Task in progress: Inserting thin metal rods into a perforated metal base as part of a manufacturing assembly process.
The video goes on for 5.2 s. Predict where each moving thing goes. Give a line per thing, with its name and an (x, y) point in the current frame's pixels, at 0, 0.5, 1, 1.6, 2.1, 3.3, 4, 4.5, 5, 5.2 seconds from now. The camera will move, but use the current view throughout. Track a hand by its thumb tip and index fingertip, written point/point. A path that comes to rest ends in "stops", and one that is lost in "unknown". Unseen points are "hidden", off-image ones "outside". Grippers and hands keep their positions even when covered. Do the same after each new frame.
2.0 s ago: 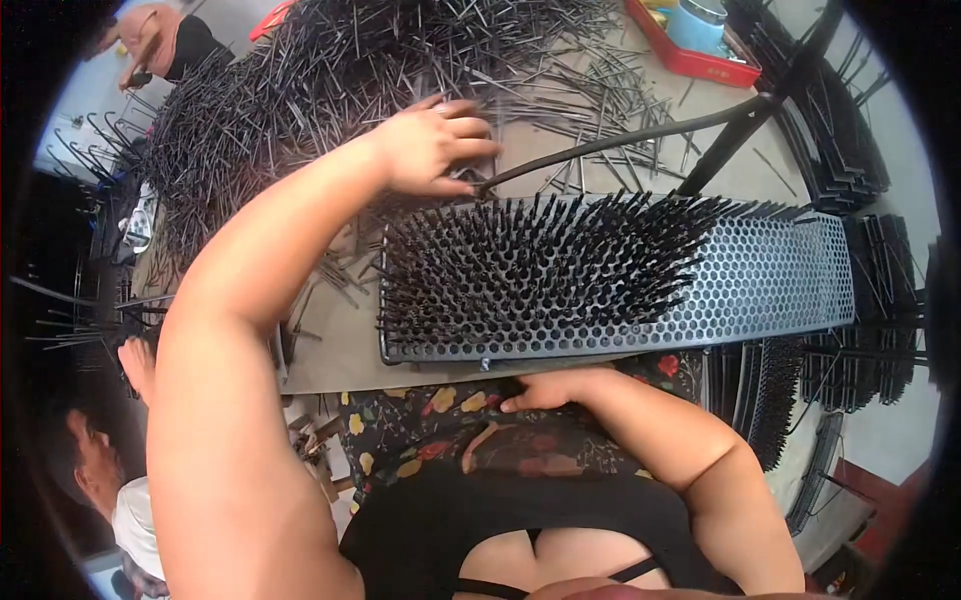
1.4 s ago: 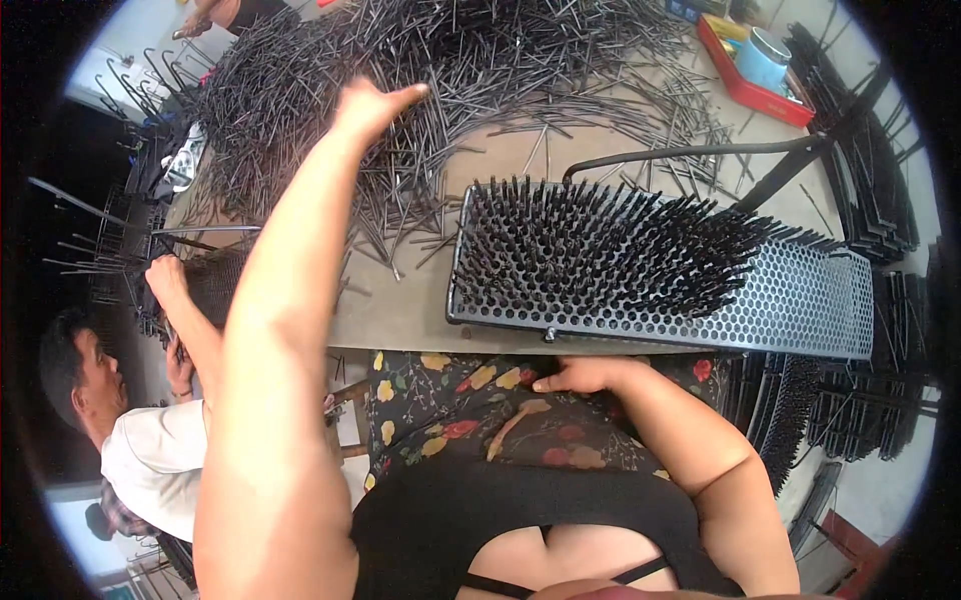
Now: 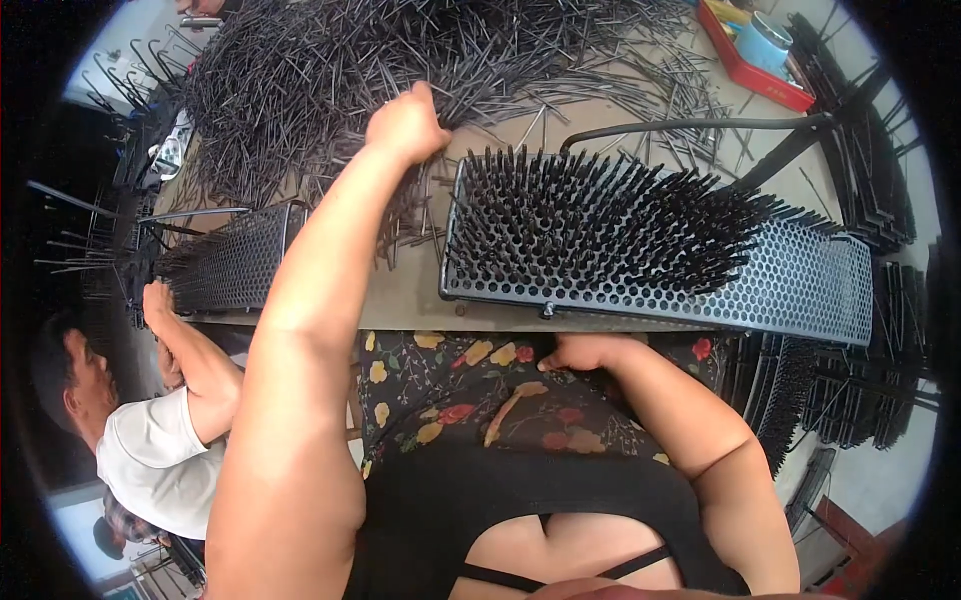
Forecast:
bundle of thin dark metal rods: (447, 108) (336, 18) (322, 21) (384, 59) (341, 99) (511, 410) (517, 434) (522, 434) (521, 434) (496, 431)
left hand: (443, 130)/(419, 98) (372, 24)/(355, 15) outside (376, 69)/(369, 58) (361, 77)/(364, 68) (522, 430)/(539, 417) (526, 459)/(550, 440) (534, 456)/(551, 440) (531, 463)/(552, 433) (514, 451)/(536, 428)
right hand: (540, 368)/(537, 323) (539, 367)/(540, 330) (531, 369)/(533, 333) (532, 367)/(532, 329) (543, 377)/(540, 327) (570, 326)/(526, 305) (653, 312)/(620, 346) (673, 301)/(644, 333) (743, 271)/(719, 318) (800, 286)/(779, 328)

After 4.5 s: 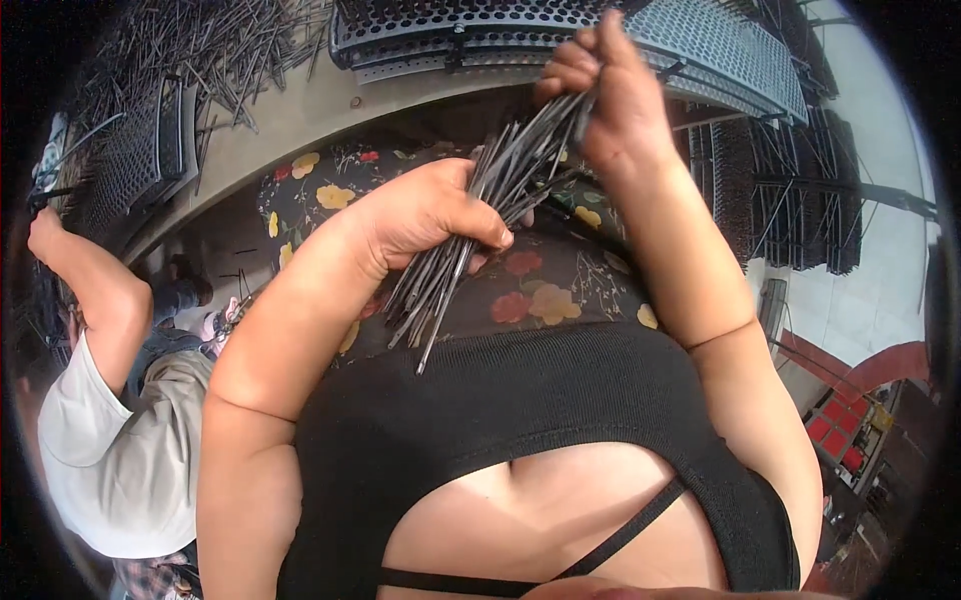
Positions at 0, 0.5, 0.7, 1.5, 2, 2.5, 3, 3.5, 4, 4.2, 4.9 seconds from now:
bundle of thin dark metal rods: (480, 210) (479, 219) (444, 211) (336, 201) (324, 201) (320, 205) (305, 206) (271, 187) (300, 135) (306, 138) (333, 191)
left hand: (507, 234)/(520, 217) (506, 247)/(518, 214) (478, 223)/(497, 199) (346, 170)/(387, 160) (328, 170)/(369, 155) (322, 181)/(368, 160) (303, 161)/(361, 123) (237, 136)/(250, 132) (234, 86)/(247, 81) (239, 89)/(249, 81) (313, 134)/(361, 123)
right hand: (610, 13)/(590, 47) (672, 4)/(664, 36) (734, 20)/(730, 49) (533, 77)/(517, 122) (434, 191)/(468, 172) (408, 181)/(407, 162) (383, 170)/(381, 162) (344, 176)/(337, 178) (337, 138)/(317, 165) (338, 136)/(324, 162) (382, 187)/(362, 193)

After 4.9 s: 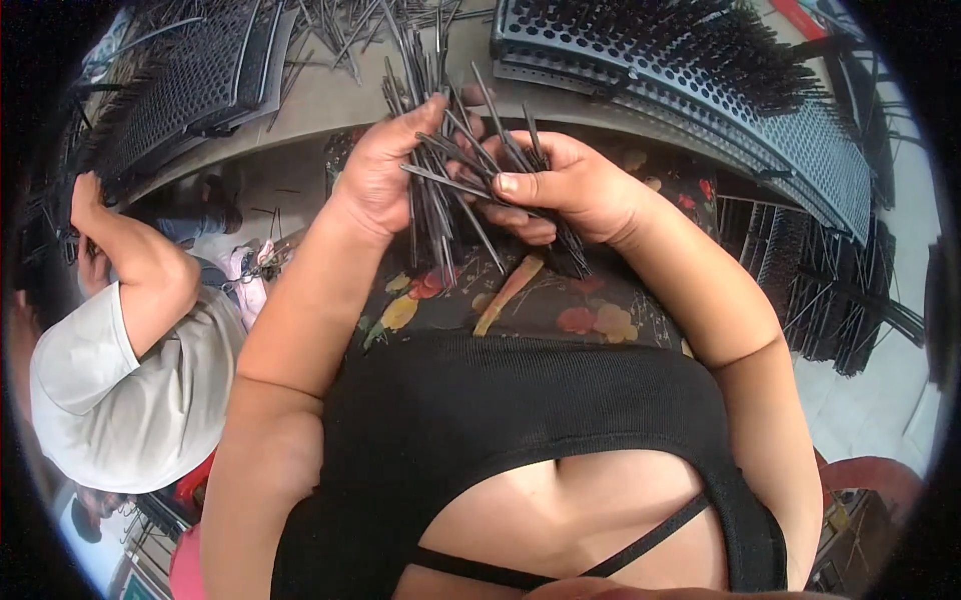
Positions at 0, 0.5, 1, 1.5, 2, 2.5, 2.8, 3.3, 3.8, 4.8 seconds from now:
bundle of thin dark metal rods: (431, 162) (423, 149) (430, 158) (505, 155) (465, 147) (503, 189) (510, 180) (531, 216) (545, 206) (531, 161)
left hand: (428, 98)/(476, 100) (420, 88)/(446, 92) (466, 138)/(470, 127) (556, 173)/(526, 125) (510, 173)/(502, 131) (519, 225)/(534, 163) (545, 232)/(555, 157) (526, 241)/(566, 197) (566, 253)/(591, 205) (570, 195)/(558, 138)
right hand: (495, 180)/(466, 175) (483, 178)/(466, 191) (588, 119)/(586, 123) (541, 92)/(485, 116) (465, 183)/(493, 102) (495, 141)/(511, 108) (494, 123)/(506, 49) (515, 149)/(530, 128) (551, 116)/(513, 129) (536, 141)/(522, 119)

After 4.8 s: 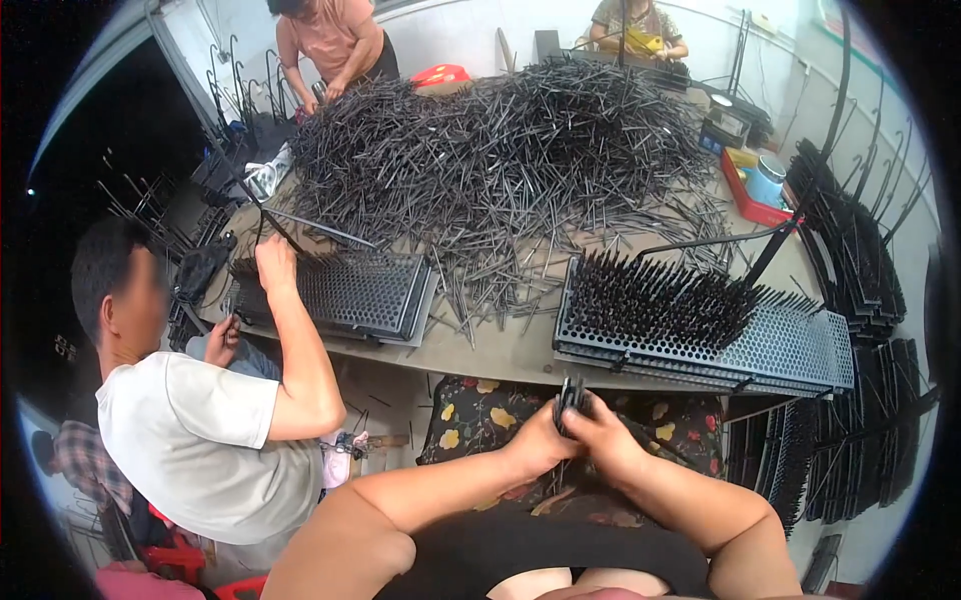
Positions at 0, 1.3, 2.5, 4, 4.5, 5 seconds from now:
bundle of thin dark metal rods: (571, 417) (581, 437) hidden (592, 399) stops
small bunch of thin dark metal rods: hidden hidden (511, 274) (489, 316) stops
left hand: (594, 439)/(590, 402) (591, 467)/(598, 439) (487, 283)/(485, 272) (610, 423)/(615, 418) (610, 425)/(616, 420) (607, 423)/(609, 411)
right hand: (574, 403)/(568, 388) (562, 414)/(579, 407) (600, 404)/(600, 393) (611, 407)/(612, 394) (617, 404)/(621, 378) (619, 400)/(618, 386)

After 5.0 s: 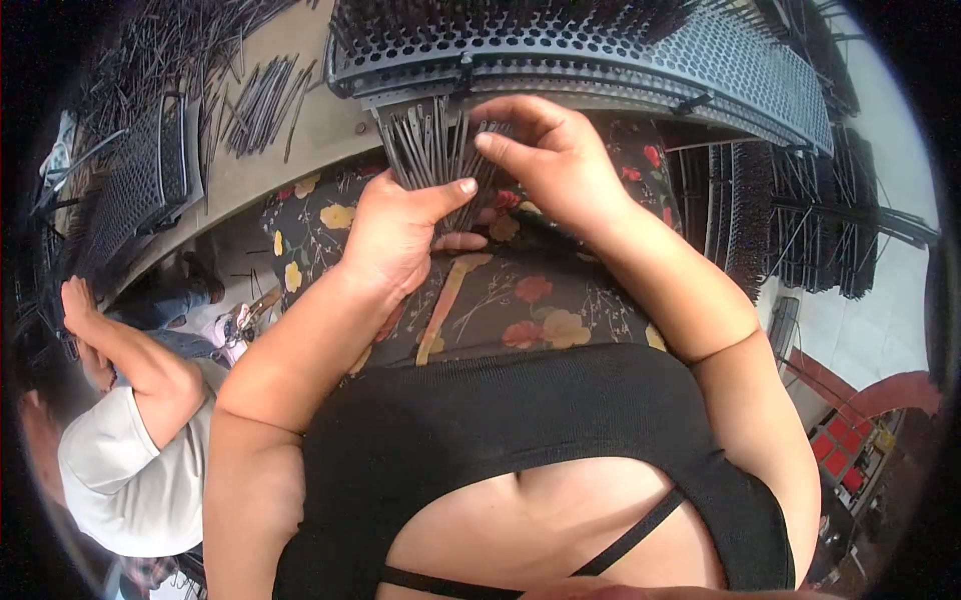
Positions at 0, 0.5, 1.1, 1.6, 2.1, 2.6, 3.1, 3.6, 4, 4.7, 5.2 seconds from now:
small bunch of thin dark metal rods: hidden (665, 14) (641, 22) (641, 20) (644, 18) (637, 12) (622, 13) outside hidden hidden hidden
left hand: (471, 183)/(471, 162) (467, 186)/(467, 186) stops
right hand: (479, 143)/(473, 122) (733, 14)/outside (696, 12)/outside (692, 11)/outside (699, 10)/outside (692, 3)/outside outside outside outside outside outside

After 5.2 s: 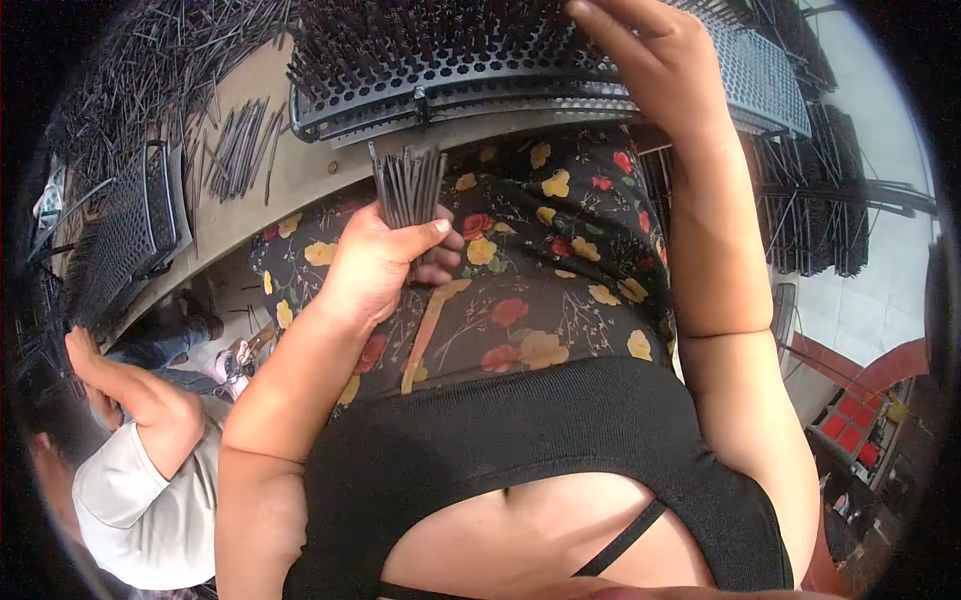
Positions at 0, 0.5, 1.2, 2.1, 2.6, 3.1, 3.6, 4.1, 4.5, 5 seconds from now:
bundle of thin dark metal rods: (407, 190) (404, 188) (414, 182) (421, 177) (452, 167) (399, 180) (232, 164) (247, 122) (257, 126) (233, 131)
small bunch of thin dark metal rods: hidden hidden (630, 44) (655, 43) (671, 43) hidden hidden hidden hidden hidden
left hand: (444, 221)/(443, 218) (438, 211)/(439, 212) (456, 209)/(456, 202) (463, 204)/(466, 201) (482, 194)/(481, 193) (434, 205)/(429, 207) (258, 170)/(221, 174) (279, 116)/(232, 146) (289, 142)/(209, 124) (228, 166)/(224, 158)
right hand: (572, 3)/outside (551, 22)/outside (683, 35)/(697, 17) (574, 64)/(581, 41) (661, 39)/(714, 8) (640, 21)/outside (640, 54)/(649, 43) (604, 85)/(624, 59) (599, 108)/(617, 72) (648, 147)/(656, 127)

